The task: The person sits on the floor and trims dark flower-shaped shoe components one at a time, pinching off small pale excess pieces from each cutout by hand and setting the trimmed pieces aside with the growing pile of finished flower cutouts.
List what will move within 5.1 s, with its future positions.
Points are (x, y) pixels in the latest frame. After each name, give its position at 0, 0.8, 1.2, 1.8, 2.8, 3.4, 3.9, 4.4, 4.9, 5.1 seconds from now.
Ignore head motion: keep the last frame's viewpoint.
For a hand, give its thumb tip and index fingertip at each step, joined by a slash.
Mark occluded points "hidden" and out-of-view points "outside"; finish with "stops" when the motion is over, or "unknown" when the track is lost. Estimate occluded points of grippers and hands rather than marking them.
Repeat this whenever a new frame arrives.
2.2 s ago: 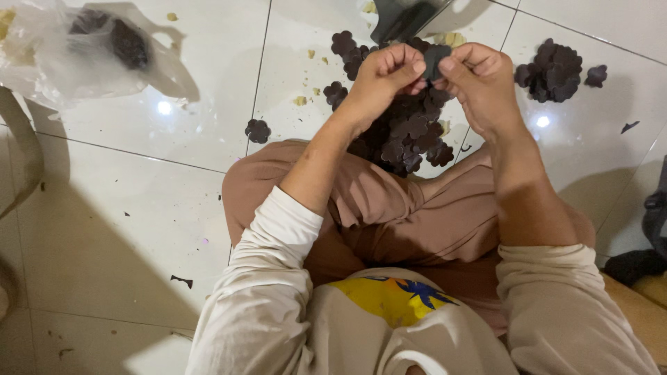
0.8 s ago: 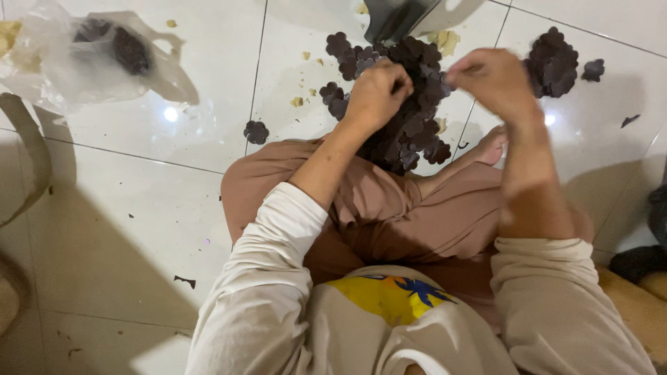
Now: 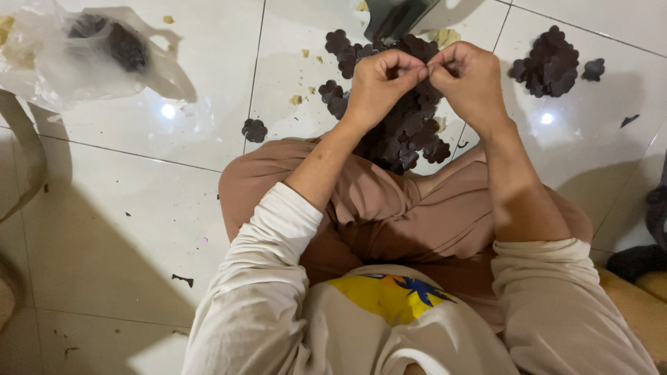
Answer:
dark flower cutout: (427, 71) (418, 68) (424, 61) (429, 59) (443, 72) hidden hidden hidden hidden hidden
left hand: (423, 72)/(420, 70) (409, 66)/(408, 72) (415, 62)/(416, 65) (418, 56)/(421, 62) (429, 78)/(424, 80) (404, 116)/(412, 114) (415, 95)/(415, 91) (421, 73)/(423, 76) (420, 67)/(414, 67) (421, 69)/(415, 68)
right hand: (434, 69)/(433, 67) (427, 70)/(432, 66) (434, 65)/(436, 64) (435, 57)/(434, 52) (457, 66)/(452, 65) (503, 57)/(504, 51) (437, 88)/(440, 70) (434, 73)/(439, 59) (432, 69)/(435, 64) (435, 71)/(438, 68)

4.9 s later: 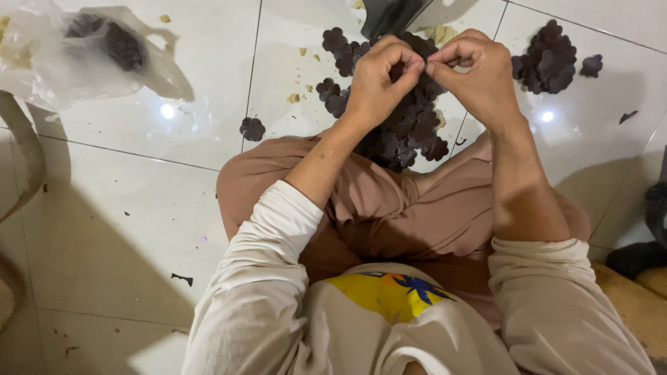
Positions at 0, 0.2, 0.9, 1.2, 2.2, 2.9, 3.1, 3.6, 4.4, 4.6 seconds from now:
dark flower cutout: (425, 65) (427, 66) (426, 65) (422, 66) (430, 56) (445, 41) (473, 30) (490, 62) (515, 60) (515, 60)
left hand: (419, 65)/(413, 65) (420, 67)/(413, 65) (420, 67)/(417, 65) (417, 71)/(411, 68) (421, 58)/(422, 56) (410, 47)/(412, 47) (400, 38)/(402, 40) (427, 97)/(429, 82) (416, 102)/(412, 100) (406, 97)/(407, 92)
right hand: (430, 67)/(433, 62) (434, 69)/(437, 66) (434, 67)/(439, 66) (430, 69)/(436, 69) (429, 65)/(431, 48) (460, 32)/(456, 36) (479, 24)/(474, 29) (503, 56)/(499, 56) (430, 120)/(436, 95) (418, 126)/(427, 105)

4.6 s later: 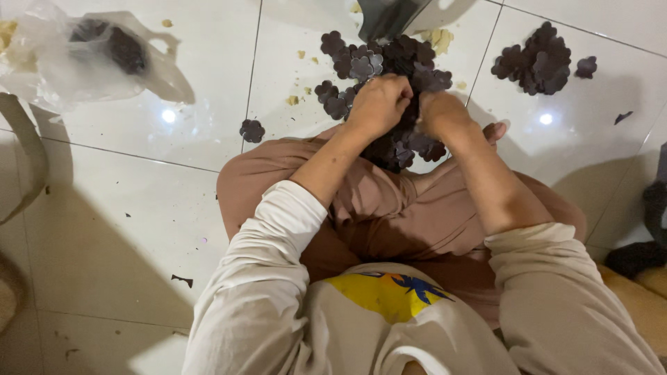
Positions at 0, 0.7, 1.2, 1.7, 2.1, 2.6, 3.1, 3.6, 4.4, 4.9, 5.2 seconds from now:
dark flower cutout: hidden hidden (419, 91) (421, 77) (421, 75) (425, 69) (467, 37) hidden hidden hidden hidden
pile of dark flower cutouts: (393, 100) (393, 100) (393, 100) (393, 100) (393, 100) (393, 100) (393, 100) (393, 100) (394, 109) (382, 92) (382, 81)
left hand: (404, 100)/(405, 95) (405, 88)/(405, 80) (411, 96)/(407, 88) (414, 76)/(414, 83) (416, 67)/(415, 71) (417, 67)/(419, 68) (396, 59)/(400, 63) (362, 62)/(356, 27) (395, 91)/(381, 70) (345, 119)/(335, 102) (365, 120)/(357, 101)
right hand: (417, 129)/(426, 108) (430, 101)/(433, 92) (424, 100)/(428, 95) (425, 80)/(430, 65) (422, 76)/(424, 70) (431, 72)/(433, 70) (487, 36)/(478, 39) (555, 46)/(551, 51) (417, 98)/(423, 76) (411, 157)/(439, 117) (405, 151)/(419, 112)

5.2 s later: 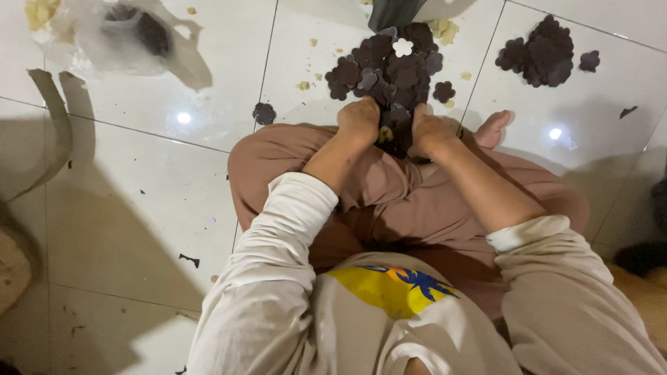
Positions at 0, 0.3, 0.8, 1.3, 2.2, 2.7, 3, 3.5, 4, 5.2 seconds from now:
pile of dark flower cutouts: (391, 79) (393, 69) (390, 73) (389, 74) (399, 104) stops
pale yellow scrap clump: (386, 133) (399, 130) (402, 115) (406, 96) (395, 57) (396, 46) (395, 44) (390, 38) (387, 35) (388, 32)
left hand: (373, 123)/(366, 105) (388, 104)/(390, 91) (395, 133)/(393, 93) (401, 106)/(395, 90) (405, 85)/(403, 74) (416, 81)/(417, 84) (418, 70)/(419, 75) (420, 74)/(421, 74) stops
right hand: (412, 155)/(427, 117) (411, 120)/(414, 100) (414, 154)/(441, 111) (426, 103)/(426, 89) (437, 88)/(433, 79) (433, 79)/(434, 71) (433, 76)/(442, 70) (429, 83)/(432, 75) stops

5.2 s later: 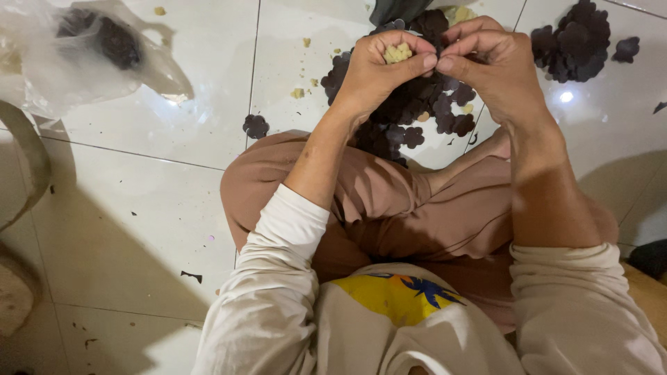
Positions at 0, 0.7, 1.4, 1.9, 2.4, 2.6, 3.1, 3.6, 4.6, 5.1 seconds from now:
pale yellow scrap clump: (397, 53) (396, 52) (398, 54) (400, 52) (397, 53) (398, 56) (398, 53) (402, 63) (401, 68) hidden
left hand: (430, 59)/(431, 54) (428, 59)/(429, 54) (417, 59)/(416, 59) (425, 58)/(429, 56) (425, 55)/(427, 56) (427, 54)/(427, 53) (426, 54)/(425, 56) (430, 71)/(429, 65) (405, 83)/(408, 57) (430, 64)/(418, 61)
right hand: (440, 63)/(444, 58) (437, 64)/(441, 61) (429, 70)/(435, 68) (438, 63)/(440, 64) (460, 52)/(438, 39) (429, 60)/(435, 39) (448, 42)/(447, 41) (453, 61)/(448, 57) (529, 43)/(537, 21) (437, 52)/(439, 44)

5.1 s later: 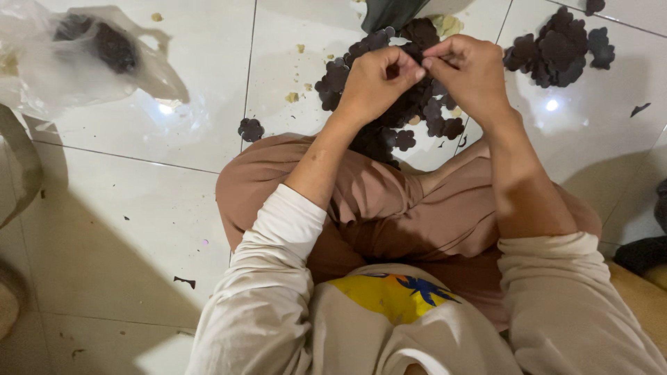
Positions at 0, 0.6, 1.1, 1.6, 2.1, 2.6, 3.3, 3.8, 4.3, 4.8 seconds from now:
dark flower cutout: (419, 59) (429, 63) (432, 64) (428, 64) (431, 57) (439, 45) hidden hidden hidden hidden
dark flower cutout: hidden hidden hidden hidden hidden hidden hidden (407, 75) (434, 61) (427, 65)
left hand: (420, 74)/(409, 72) (424, 63)/(420, 64) (426, 66)/(423, 62) (422, 66)/(420, 61) (423, 62)/(418, 67) (419, 56)/(403, 63) (379, 92)/(362, 59) (400, 84)/(394, 72) (421, 67)/(422, 68) (422, 65)/(418, 67)
right hand: (427, 63)/(429, 55) (432, 67)/(434, 61) (437, 64)/(436, 61) (434, 63)/(436, 62) (437, 57)/(437, 52) (467, 36)/(461, 38) (593, 39)/(586, 31) (424, 91)/(433, 81) (436, 65)/(443, 49) (430, 71)/(434, 62)

